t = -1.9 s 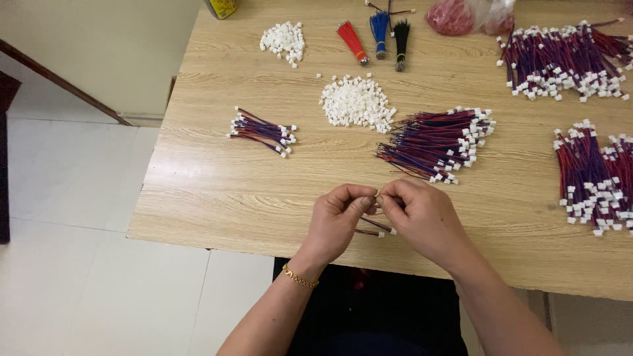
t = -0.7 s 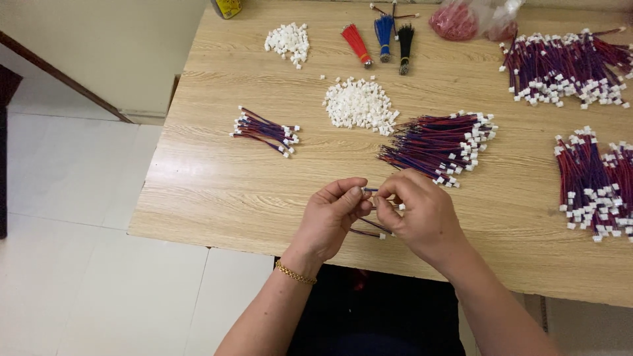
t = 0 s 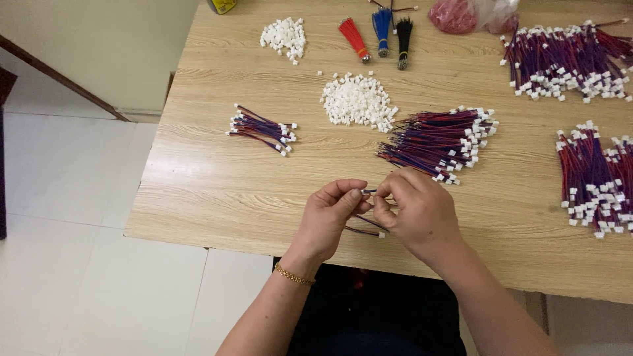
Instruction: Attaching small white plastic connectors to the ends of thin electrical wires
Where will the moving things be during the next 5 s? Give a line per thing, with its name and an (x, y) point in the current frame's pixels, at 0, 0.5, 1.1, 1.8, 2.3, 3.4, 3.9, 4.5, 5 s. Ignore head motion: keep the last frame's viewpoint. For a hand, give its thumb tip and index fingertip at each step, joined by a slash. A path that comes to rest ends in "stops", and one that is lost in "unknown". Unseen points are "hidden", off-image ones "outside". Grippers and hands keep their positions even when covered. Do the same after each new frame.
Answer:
red and blue wire lead with white plug: hidden hidden (415, 171) (411, 172) (402, 191) (380, 195) (383, 189) (378, 182) (370, 184)
left hand: (359, 191)/(364, 184) (358, 194)/(362, 186) (343, 197)/(347, 193) (389, 190)/(381, 155) (395, 199)/(398, 192) (376, 197)/(377, 199) (366, 188)/(369, 188) (361, 183)/(365, 186) (356, 179)/(358, 185)
right hand: (384, 193)/(385, 200) (373, 192)/(376, 199) (433, 186)/(441, 177) (431, 181)/(429, 174) (427, 193)/(426, 176) (385, 197)/(385, 197) (388, 191)/(386, 193) (381, 182)/(376, 175) (374, 187)/(374, 184)

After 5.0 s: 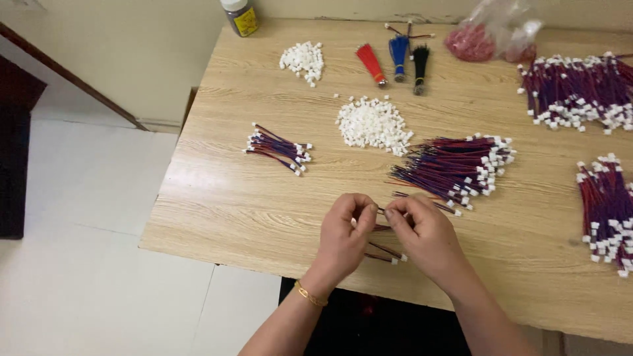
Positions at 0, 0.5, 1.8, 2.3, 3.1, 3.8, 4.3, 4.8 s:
red and blue wire lead with white plug: (384, 211) (397, 169) (397, 233) (391, 238) (402, 241) (398, 238) (394, 238) (390, 230)
left hand: (370, 205)/(372, 211) (358, 149)/(358, 140) (373, 209)/(377, 201) (365, 211)/(370, 204) (368, 213)/(374, 205) (371, 215)/(376, 209) (374, 216)/(379, 211) (369, 208)/(374, 203)
right hand: (388, 213)/(388, 211) (396, 194)/(395, 196) (397, 219)/(397, 220) (389, 222)/(392, 223) (393, 223)/(396, 227) (393, 221)/(394, 223) (389, 221)/(391, 223) (387, 215)/(382, 208)

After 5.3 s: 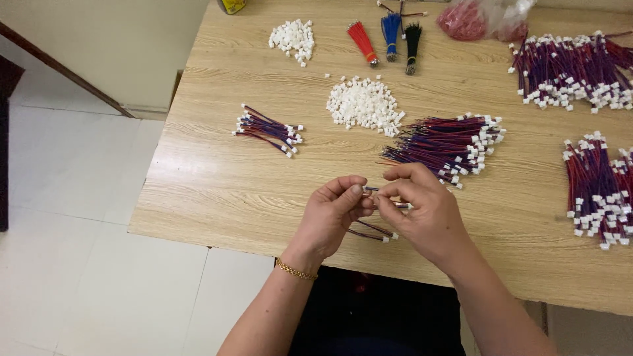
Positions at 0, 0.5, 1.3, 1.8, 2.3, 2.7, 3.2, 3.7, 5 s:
red and blue wire lead with white plug: hidden hidden (419, 180) (418, 171) (419, 182) (405, 185) (402, 190) (392, 193) (385, 185)
small white plastic connector: (363, 189) (365, 190) (346, 197) stops
left hand: (360, 187)/(365, 181) (361, 189)/(366, 183) (342, 193)/(346, 190) (362, 185)/(363, 169) (415, 190)/(418, 181) (367, 188)/(367, 197) (363, 197)/(364, 207) (378, 192)/(376, 203) (373, 186)/(374, 187)
right hand: (377, 199)/(378, 196) (382, 191)/(386, 195) (438, 192)/(443, 183) (446, 191)/(450, 186) (427, 189)/(427, 183) (449, 186)/(451, 178) (445, 186)/(447, 179) (401, 190)/(399, 173) (391, 184)/(386, 176)

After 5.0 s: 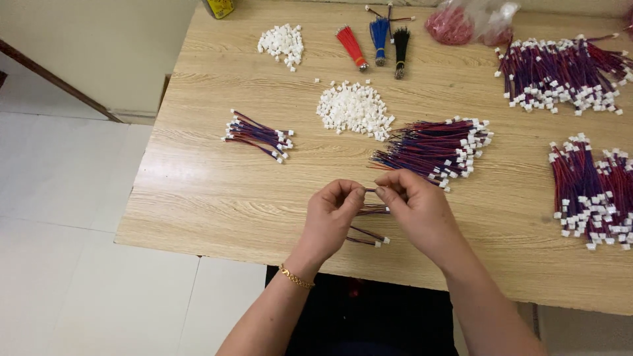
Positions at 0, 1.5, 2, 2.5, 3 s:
red and blue wire lead with white plug: (374, 191) (383, 158) (388, 169) (374, 195) (377, 204)
small white plastic connector: hidden hidden (344, 152) (357, 191) (358, 199)
left hand: (362, 192)/(364, 193) (342, 135)/(335, 130) (347, 155)/(344, 154) (353, 192)/(354, 185) (354, 200)/(358, 193)
right hand: (380, 190)/(374, 183) (378, 160)/(376, 162) (381, 170)/(381, 171) (369, 197)/(372, 195) (372, 204)/(374, 204)

